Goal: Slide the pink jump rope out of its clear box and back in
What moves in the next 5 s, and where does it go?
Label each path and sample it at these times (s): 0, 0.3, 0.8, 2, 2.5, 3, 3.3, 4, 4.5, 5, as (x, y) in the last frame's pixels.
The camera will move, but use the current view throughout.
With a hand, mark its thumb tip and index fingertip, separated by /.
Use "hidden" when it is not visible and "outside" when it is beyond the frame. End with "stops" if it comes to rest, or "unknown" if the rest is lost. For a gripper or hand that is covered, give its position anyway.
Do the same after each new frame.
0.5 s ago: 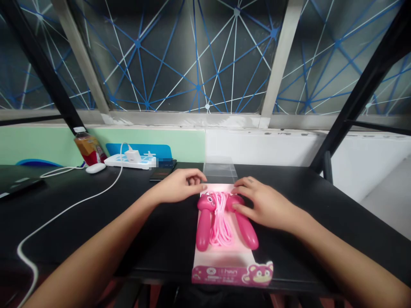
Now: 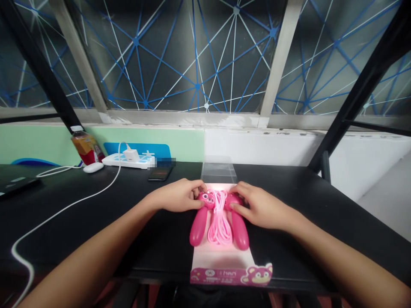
pink jump rope: (220, 219) (218, 219) (217, 219) (221, 204) (221, 203) (219, 208) (219, 208) (221, 197) (222, 190) (220, 183)
pink and white cardboard insert tray: (223, 240) (223, 240) (223, 240) (225, 222) (225, 219) (223, 227) (223, 226) (224, 212) (224, 214) (221, 201)
left hand: (206, 205)/(206, 197) (205, 206)/(204, 197) (203, 207)/(202, 197) (209, 194)/(210, 186) (207, 180)/(211, 167) (202, 180)/(206, 176) (200, 180)/(207, 174) (203, 189)/(215, 185) (204, 188)/(216, 184) (205, 189)/(214, 188)
right hand: (233, 206)/(229, 198) (232, 206)/(228, 198) (229, 206)/(226, 197) (224, 228)/(210, 212) (224, 226)/(212, 213) (225, 231)/(212, 220) (225, 230)/(211, 220) (222, 227)/(216, 212) (217, 273)/(208, 240) (225, 243)/(211, 219)

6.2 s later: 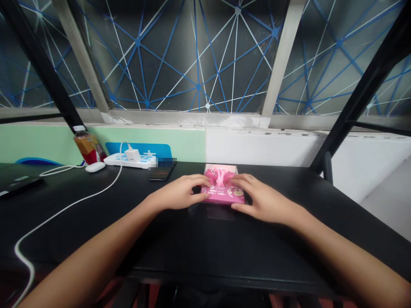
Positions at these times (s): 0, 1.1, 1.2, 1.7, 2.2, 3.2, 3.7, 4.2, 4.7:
right hand: (235, 207)/(227, 184) (241, 196)/(233, 191) (242, 197)/(232, 191) (242, 201)/(233, 192) (240, 196)/(233, 193) (232, 211)/(233, 203) (236, 197)/(228, 196) stops

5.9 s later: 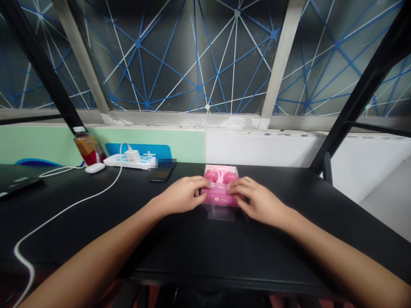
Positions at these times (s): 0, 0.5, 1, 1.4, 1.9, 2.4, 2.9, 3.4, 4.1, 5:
pink jump rope: (220, 178) (220, 178) (220, 178) (221, 180) (220, 185) (221, 200) (231, 220) (224, 221) (221, 220) (224, 213)
pink and white cardboard insert tray: (221, 189) (221, 189) (222, 189) (222, 191) (221, 198) (220, 226) (226, 240) (226, 240) (226, 240) (226, 231)
clear plastic box: (221, 184) (222, 184) (221, 184) (221, 183) (221, 182) (221, 178) (225, 172) (222, 172) stops
left hand: (206, 194)/(214, 190) (202, 195)/(214, 190) (202, 195)/(214, 190) (205, 191)/(215, 190) (209, 194)/(214, 190) (208, 184)/(210, 182) (213, 180)/(215, 176) (212, 206)/(211, 200) (211, 208)/(210, 201) (214, 202)/(212, 192)
right hand: (239, 198)/(228, 196) (238, 194)/(231, 194) (240, 194)/(232, 194) (240, 201)/(231, 194) (237, 217)/(225, 206) (239, 275)/(219, 277) (248, 248)/(233, 242) (236, 208)/(234, 202) (236, 207)/(232, 201) (225, 240)/(213, 212)

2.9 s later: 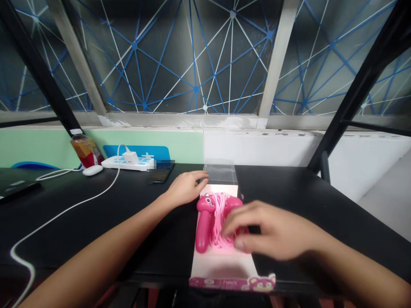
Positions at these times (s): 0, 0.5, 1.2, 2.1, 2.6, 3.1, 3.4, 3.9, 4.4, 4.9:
pink jump rope: (220, 222) (217, 223) (214, 222) (218, 215) (218, 210) (213, 212) (215, 209) (217, 199) (218, 193) (216, 187)
pink and white cardboard insert tray: (223, 241) (223, 241) (223, 241) (220, 233) (220, 227) (218, 228) (219, 224) (220, 215) (219, 215) (218, 202)
clear plastic box: (220, 174) (215, 174) (215, 174) (215, 174) (218, 173) (212, 173) (213, 174) (217, 179) stops
left hand: (207, 181)/(210, 177) (205, 208)/(204, 202) (204, 210)/(204, 203) (208, 203)/(206, 194) (202, 184)/(208, 172) (198, 184)/(202, 177) (198, 186)/(204, 182) (202, 194)/(210, 190) (201, 193)/(210, 188) (202, 195)/(209, 193)
right hand: (236, 250)/(222, 245) (229, 210)/(227, 203) (229, 208)/(226, 202) (217, 242)/(206, 214) (218, 233)/(207, 213) (218, 236)/(203, 216) (218, 229)/(207, 212) (215, 228)/(212, 212) (213, 268)/(205, 238) (228, 239)/(210, 219)

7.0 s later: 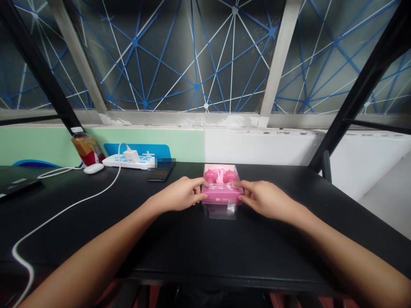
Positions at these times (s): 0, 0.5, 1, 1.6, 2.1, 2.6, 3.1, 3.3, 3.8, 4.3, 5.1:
left hand: (206, 196)/(210, 191) (206, 195)/(207, 189) (208, 193)/(205, 190) (208, 194)/(206, 191) (209, 196)/(205, 195) (207, 196)/(201, 199) (207, 196)/(200, 199) (207, 196)/(200, 198) (207, 197)/(202, 197) (206, 196)/(198, 199) (207, 196)/(199, 199)
right hand: (243, 198)/(235, 188) (240, 196)/(232, 193) (233, 213)/(231, 203) (235, 200)/(237, 200) (236, 196)/(232, 199) stops

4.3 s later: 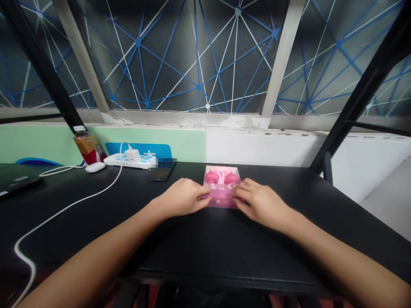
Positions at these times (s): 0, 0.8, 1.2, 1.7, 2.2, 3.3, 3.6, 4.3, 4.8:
pink and white cardboard insert tray: (222, 190) (222, 190) (222, 190) (222, 190) (222, 190) (222, 190) (223, 192) (222, 198) (219, 204)
left hand: (209, 198)/(201, 200) (210, 197)/(201, 201) (209, 197)/(201, 199) (209, 197)/(203, 197) (206, 198)/(211, 194) (204, 198)/(212, 193) (203, 198)/(212, 193) (209, 196)/(210, 191) (206, 187)/(205, 186)
right hand: (236, 199)/(236, 201) (238, 199)/(236, 201) (237, 199)/(236, 202) (237, 199)/(235, 202) (239, 201)/(230, 199) (240, 196)/(233, 195) (239, 197)/(233, 196) (239, 216)/(227, 190) (231, 238)/(226, 245)

